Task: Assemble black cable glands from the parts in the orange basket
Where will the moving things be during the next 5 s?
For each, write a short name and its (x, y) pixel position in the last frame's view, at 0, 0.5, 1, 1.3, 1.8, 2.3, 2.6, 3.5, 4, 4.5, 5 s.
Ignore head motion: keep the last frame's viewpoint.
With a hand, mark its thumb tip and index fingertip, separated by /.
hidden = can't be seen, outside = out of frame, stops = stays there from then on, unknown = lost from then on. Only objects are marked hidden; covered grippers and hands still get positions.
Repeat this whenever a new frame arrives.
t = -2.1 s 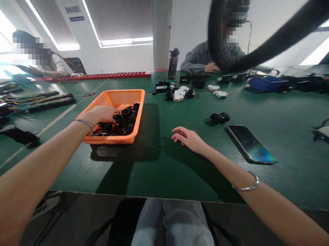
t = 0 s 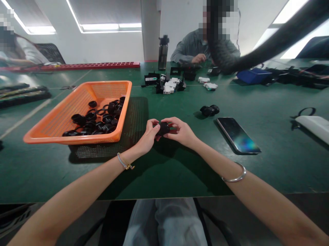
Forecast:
right hand: (163, 136)/(160, 124) (165, 134)/(162, 120) (164, 132)/(165, 122) (166, 135)/(165, 122) (165, 133)/(163, 124) (165, 129)/(163, 126) (168, 132)/(166, 121) (167, 128)/(164, 123) (166, 133)/(165, 121) stops

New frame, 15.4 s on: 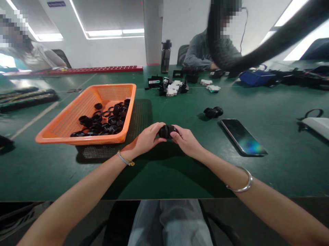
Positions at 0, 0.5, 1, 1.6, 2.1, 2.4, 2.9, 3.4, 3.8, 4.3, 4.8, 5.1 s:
black cable gland body: (163, 132) (163, 127) (164, 129) (163, 132) (163, 129) (163, 129) (162, 130) (162, 131) (163, 130) (185, 117) (195, 117) (201, 118)
black gland cap nut: (171, 131) (170, 127) (171, 129) (169, 132) (170, 129) (170, 129) (169, 129) (169, 129) (170, 129) (191, 117) (201, 118) (207, 118)
left hand: (168, 139)/(166, 128) (165, 129)/(164, 128) (168, 133)/(165, 128) (168, 139)/(165, 130) (165, 130)/(163, 133) (167, 133)/(164, 129) (168, 135)/(166, 129) (169, 137)/(166, 129) (168, 137)/(166, 128) (166, 136)/(165, 125) (167, 143)/(169, 135) (168, 144)/(171, 137)
right hand: (170, 131)/(168, 135) (166, 135)/(166, 122) (167, 136)/(165, 126) (171, 128)/(170, 138) (166, 136)/(164, 125) (166, 135)/(165, 127) (165, 132)/(164, 127) (167, 134)/(164, 127) (167, 132)/(164, 127) (186, 122)/(187, 115) (206, 120)/(216, 114) (202, 115)/(214, 109)

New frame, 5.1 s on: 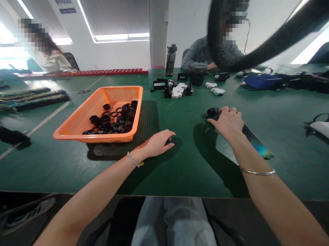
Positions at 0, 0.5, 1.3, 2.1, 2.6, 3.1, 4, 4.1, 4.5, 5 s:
black cable gland body: (206, 119) (216, 119) stops
black gland cap nut: (211, 119) (222, 120) stops
black cable gland body: hidden hidden hidden hidden hidden (158, 106) (169, 130) (170, 130) (169, 124) (170, 125)
black gland cap nut: hidden hidden hidden hidden hidden (164, 108) (180, 126) (180, 125) (183, 121) (177, 125)
left hand: (173, 144)/(175, 138) (144, 114)/(148, 114) (120, 113)/(127, 113) (116, 118)/(115, 119) (125, 114)/(127, 113) (157, 109)/(159, 106) (172, 135)/(172, 127) (171, 135)/(171, 126) (168, 129)/(168, 121) (171, 131)/(170, 122)
right hand: (206, 117)/(219, 111) (187, 128)/(188, 124) (187, 128)/(187, 124) (188, 128)/(187, 124) (188, 128)/(186, 125) (182, 122)/(178, 126) (180, 126)/(178, 123) (181, 125)/(178, 123) (182, 122)/(181, 119) (178, 133)/(176, 121)

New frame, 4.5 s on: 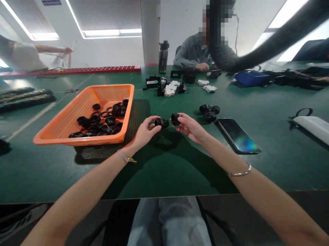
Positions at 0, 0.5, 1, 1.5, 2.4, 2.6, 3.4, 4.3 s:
black gland cap nut: (175, 120) (169, 124) stops
right hand: (175, 121)/(174, 117) (170, 132)/(168, 120) (169, 132)/(167, 122) (169, 132)/(167, 122) (170, 133)/(168, 120) (170, 134)/(166, 120) (168, 129)/(167, 127) (171, 131)/(168, 121)

